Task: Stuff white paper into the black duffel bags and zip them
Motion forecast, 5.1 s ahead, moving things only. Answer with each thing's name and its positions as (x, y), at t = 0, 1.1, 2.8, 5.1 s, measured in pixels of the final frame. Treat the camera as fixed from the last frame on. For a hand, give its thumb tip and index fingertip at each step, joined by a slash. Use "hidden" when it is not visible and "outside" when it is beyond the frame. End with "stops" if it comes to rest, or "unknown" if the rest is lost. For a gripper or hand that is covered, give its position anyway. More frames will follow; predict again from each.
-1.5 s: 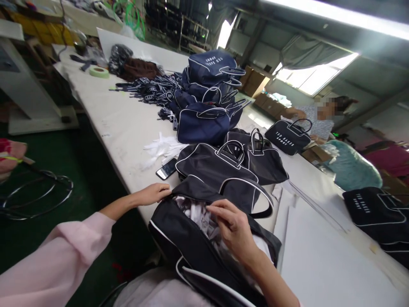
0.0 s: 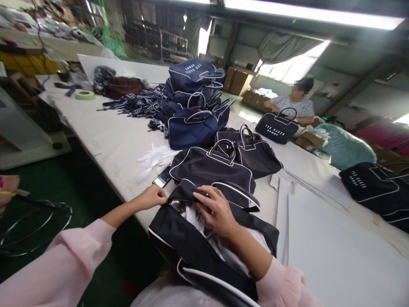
black duffel bag with white piping: (211, 245) (198, 241) (233, 240) (282, 281)
crumpled white stuffing paper: (206, 227) (296, 277) stops
left hand: (165, 200)/(166, 202) (167, 210)/(169, 193) (233, 241)/(241, 233) unknown
right hand: (199, 204)/(191, 194) (171, 200)/(174, 203) (259, 251)/(258, 255) (307, 289)/(308, 306)

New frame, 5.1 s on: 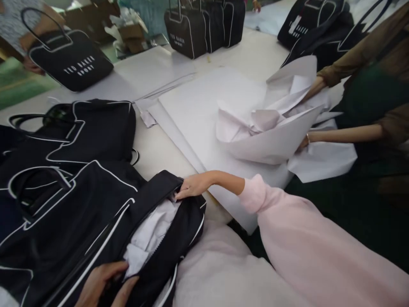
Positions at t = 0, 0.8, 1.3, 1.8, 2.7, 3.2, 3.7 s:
black duffel bag with white piping: (150, 243) (166, 228) (181, 220) (182, 213) (190, 211) (185, 215) (183, 212)
crumpled white stuffing paper: (151, 232) (151, 232) (151, 232) (178, 191) (168, 220) hidden hidden
right hand: (175, 204)/(188, 204) (187, 194)/(188, 190) (183, 195)/(188, 192) (197, 187)/(192, 190) (197, 222)/(183, 208) (195, 205)/(193, 201) (189, 181)/(189, 181)

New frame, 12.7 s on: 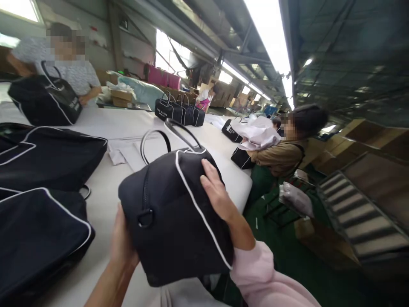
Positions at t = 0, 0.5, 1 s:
black duffel bag with white piping: (176, 213) (163, 211) (165, 206)
right hand: (201, 179)/(201, 164) (151, 193)/(149, 178) (188, 169)/(190, 160)

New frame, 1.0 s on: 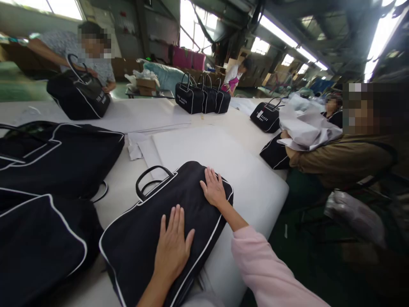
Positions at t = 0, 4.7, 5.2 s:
black duffel bag with white piping: (166, 235) (253, 120) (253, 120)

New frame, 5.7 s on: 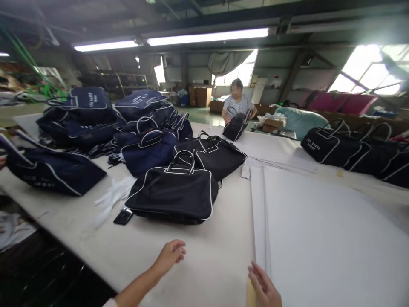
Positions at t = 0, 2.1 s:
black duffel bag with white piping: (173, 194) (187, 247)
left hand: (184, 250)/(185, 247) (136, 235)/(142, 215)

